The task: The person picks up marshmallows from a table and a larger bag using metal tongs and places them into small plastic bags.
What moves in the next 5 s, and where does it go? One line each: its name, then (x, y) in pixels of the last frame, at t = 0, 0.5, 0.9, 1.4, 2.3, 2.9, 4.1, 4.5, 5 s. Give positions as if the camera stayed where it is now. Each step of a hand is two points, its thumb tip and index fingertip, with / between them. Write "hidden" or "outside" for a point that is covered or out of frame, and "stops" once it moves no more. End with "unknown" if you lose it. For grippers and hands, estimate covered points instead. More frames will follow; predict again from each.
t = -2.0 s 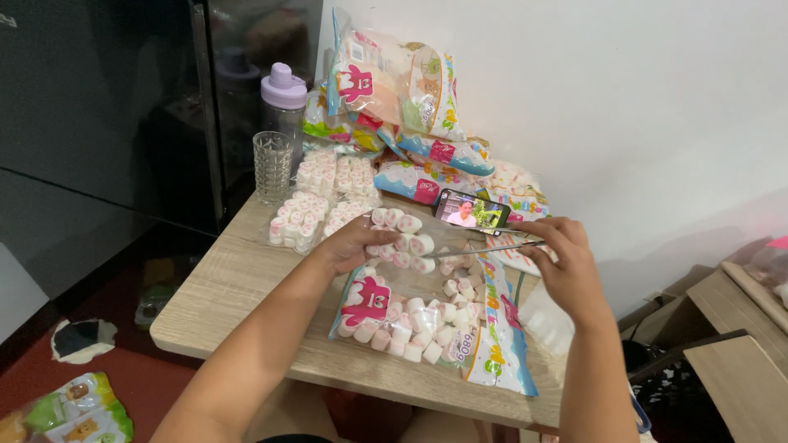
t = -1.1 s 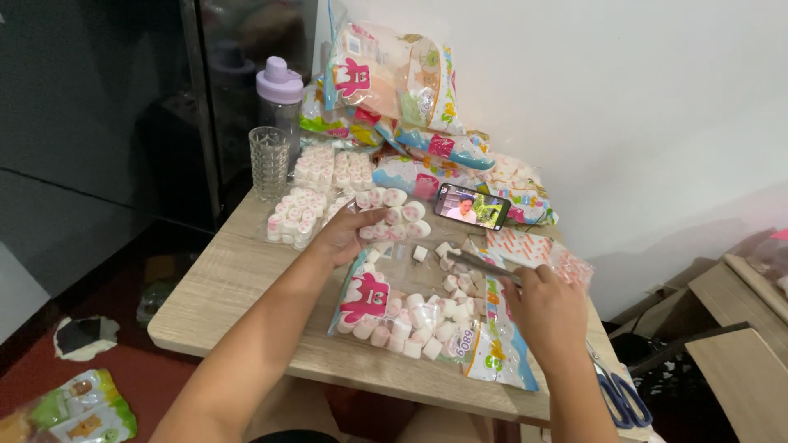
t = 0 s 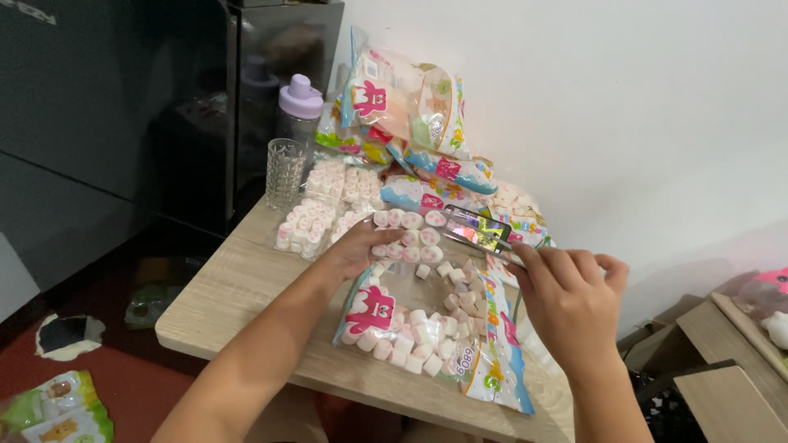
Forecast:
metal tongs: (486, 246) (544, 216) (443, 301) (470, 305) stops
small clear bag packed with marshmallows: (408, 236) (388, 208) (408, 235) (432, 328) (410, 279) (349, 218) (371, 232) stops
left hand: (403, 235)/(406, 220) (382, 207)/(387, 199) (390, 237)/(401, 230) (406, 334)/(397, 302) (398, 250)/(411, 247) (351, 182)/(353, 184) (332, 277)/(337, 299) stops
right hand: (516, 255)/(519, 248) (575, 254)/(584, 233) (475, 314)/(477, 284) (431, 348)/(444, 339) (497, 351)/(502, 328) (526, 364)/(526, 351) (525, 363)/(536, 341) (526, 364)/(546, 343) (556, 358)/(550, 346)

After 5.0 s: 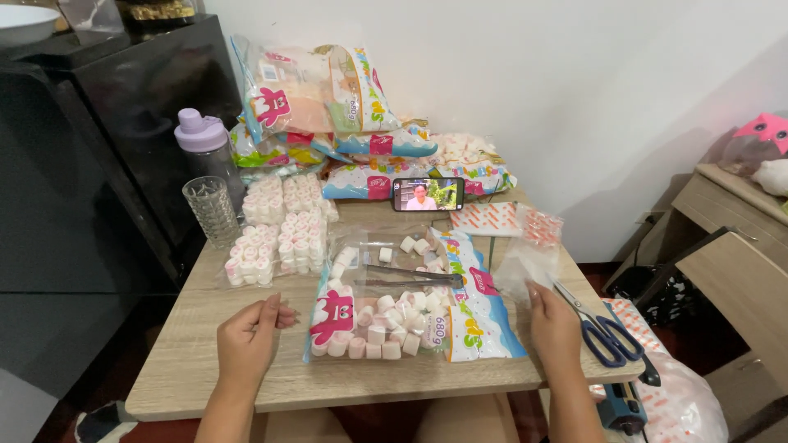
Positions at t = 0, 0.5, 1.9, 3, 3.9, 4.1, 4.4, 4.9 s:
metal tongs: (414, 277) (414, 277) (414, 277) (414, 277) (414, 277) (414, 277) (402, 278) (390, 276)
small clear plastic bag: (526, 268) (522, 279) (449, 307) (428, 328) (406, 298) (353, 226) (351, 225) (348, 215)
left hand: (277, 299)/(293, 312) (278, 300)/(292, 314) (374, 321)/(407, 317) (422, 340)/(428, 348) (366, 288)/(374, 288) (333, 205)/(334, 204) (313, 209)/(315, 207) (318, 214)/(319, 211)
right hand: (535, 293)/(528, 282) (528, 299)/(528, 301) (487, 339)/(464, 315) (440, 339)/(449, 348) (455, 304)/(448, 298) (442, 285)/(443, 269) (432, 289)/(427, 271) (437, 290)/(424, 271)

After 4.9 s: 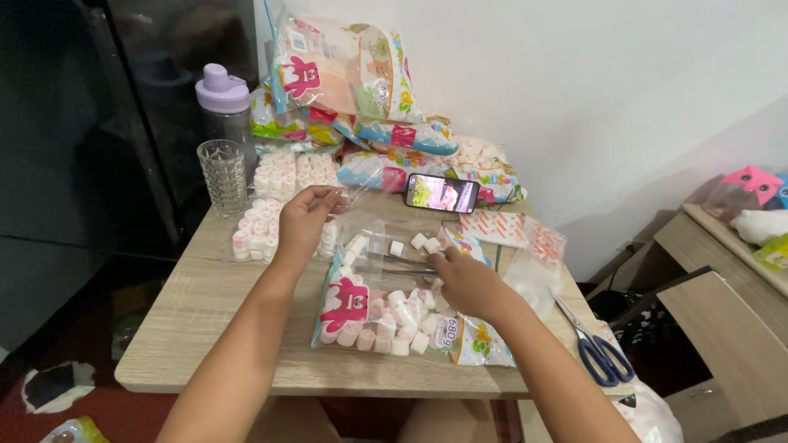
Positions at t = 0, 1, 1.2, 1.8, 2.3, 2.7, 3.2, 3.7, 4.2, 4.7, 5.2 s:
metal tongs: (409, 266) (420, 248) (437, 254) (493, 236) (474, 230) (483, 221) (497, 223) (491, 238) (449, 246) (422, 215) (418, 226)
small clear plastic bag: (366, 199) (369, 210) (373, 212) (391, 216) (388, 224) (390, 222) (392, 221) (392, 221) (398, 242) (381, 215) (385, 224)
pink and white marshmallow: (396, 247) (393, 245) (406, 250) (431, 211) (416, 214) (424, 199) (435, 202) (431, 217) (394, 251) (374, 212) (363, 220)
left hand: (338, 193)/(339, 190) (343, 197)/(344, 194) (348, 200)/(350, 195) (360, 207)/(366, 207) (363, 210)/(367, 206) (365, 212)/(370, 209) (362, 211)/(369, 208) (358, 207)/(367, 206) (374, 225)/(385, 227) (329, 188)/(366, 184) (364, 215)/(366, 201)
right hand: (445, 285)/(433, 266) (438, 264)/(447, 251) (464, 264)/(465, 255) (529, 262)/(534, 243) (509, 250)/(510, 233) (519, 243)/(517, 224) (533, 246)/(535, 226) (522, 260)/(524, 240) (485, 247)/(483, 229) (467, 225)/(464, 208) (452, 237)/(451, 217)

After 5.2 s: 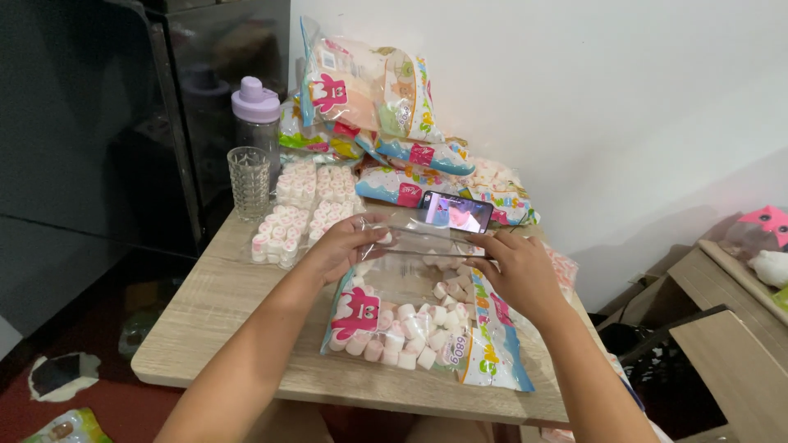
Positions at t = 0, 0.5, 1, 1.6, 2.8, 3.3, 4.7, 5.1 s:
metal tongs: (437, 246) (429, 249) (422, 259) (446, 245) (442, 262) (522, 231) (456, 243) (435, 237)
small clear plastic bag: (404, 241) (404, 246) (402, 252) (399, 235) (370, 211) (383, 226) (401, 236) (401, 236)
pink and white marshmallow: (383, 236) (380, 245) (370, 263) (376, 241) (350, 215) (364, 230) (375, 245) (377, 247)
pink and white marshmallow: hidden hidden hidden hidden hidden (459, 201) (397, 232) (381, 224)
left hand: (384, 232)/(386, 218) (388, 229)/(392, 228) (386, 224)/(392, 228) (387, 245)/(393, 211) (361, 214)/(359, 186) (372, 235)/(380, 202) (383, 250)/(393, 212) (387, 257)/(401, 223)
right hand: (470, 259)/(469, 239) (463, 261)/(463, 243) (455, 266)/(456, 252) (474, 256)/(472, 234) (465, 266)/(468, 252) (557, 251)/(558, 231) (489, 256)/(489, 234) (467, 253)/(468, 232)

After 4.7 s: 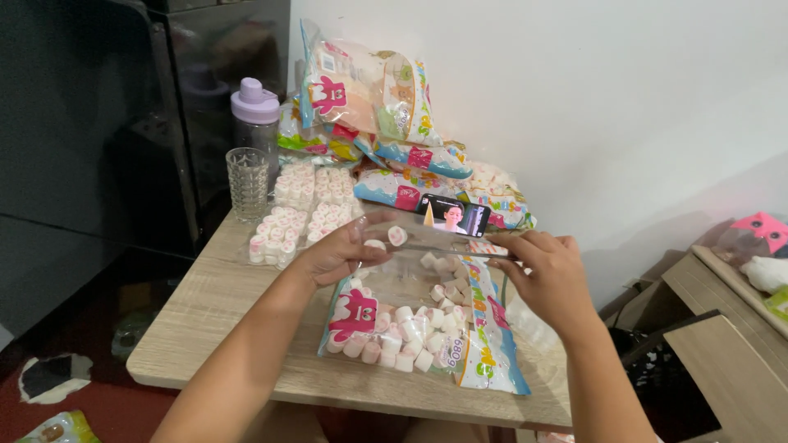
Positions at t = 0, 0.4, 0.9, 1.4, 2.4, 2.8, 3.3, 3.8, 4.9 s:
metal tongs: (456, 246) (434, 240) (431, 249) (440, 247) (434, 246) (440, 242) (459, 232) (464, 237) (469, 233)
small clear plastic bag: (400, 239) (400, 238) (401, 244) (394, 235) (393, 232) (396, 241) (394, 233) (395, 229) (384, 226)
pink and white marshmallow: (396, 235) (381, 226) (378, 244) (372, 234) (367, 230) (383, 241) (377, 236) (370, 231) hidden
left hand: (382, 252)/(392, 215) (386, 260)/(400, 226) (385, 240)/(399, 219) (379, 224)/(389, 206) (376, 221)/(383, 201) (385, 235)/(393, 215) (378, 228)/(386, 208) (376, 222)/(384, 208) (367, 215)/(374, 203)
right hand: (488, 260)/(489, 238) (467, 257)/(467, 236) (465, 262)/(461, 242) (469, 258)/(469, 238) (456, 261)/(456, 244) (480, 245)/(479, 229) (490, 244)/(488, 220) (490, 250)/(491, 231) (493, 251)/(492, 233)

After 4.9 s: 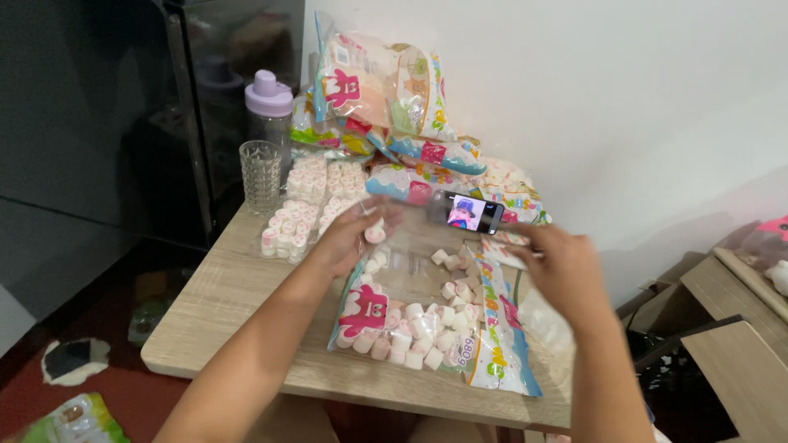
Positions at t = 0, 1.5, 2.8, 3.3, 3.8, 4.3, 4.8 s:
metal tongs: (483, 230) (505, 236) (451, 239) (460, 237) (443, 236) (506, 236) (559, 233)
small clear plastic bag: (396, 221) (403, 228) (408, 245) (409, 237) (407, 237) (393, 227) (372, 221)
pink and white marshmallow: (374, 234) (375, 235) (380, 249) (384, 251) (385, 248) (372, 234) (363, 228)
pink and white marshmallow: hidden (447, 207) (399, 238) (406, 222) (388, 220) (374, 221) (366, 204)
left hand: (380, 210)/(386, 198) (379, 207)/(391, 196) (391, 231)/(400, 224) (397, 230)/(402, 216) (398, 222)/(408, 225) (380, 204)/(390, 209) (365, 201)/(378, 201)
right hand: (507, 249)/(506, 230) (531, 265)/(534, 245) (493, 244)/(489, 235) (490, 251)/(494, 238) (472, 249)/(476, 234) (527, 251)/(532, 229) (567, 267)/(573, 261)

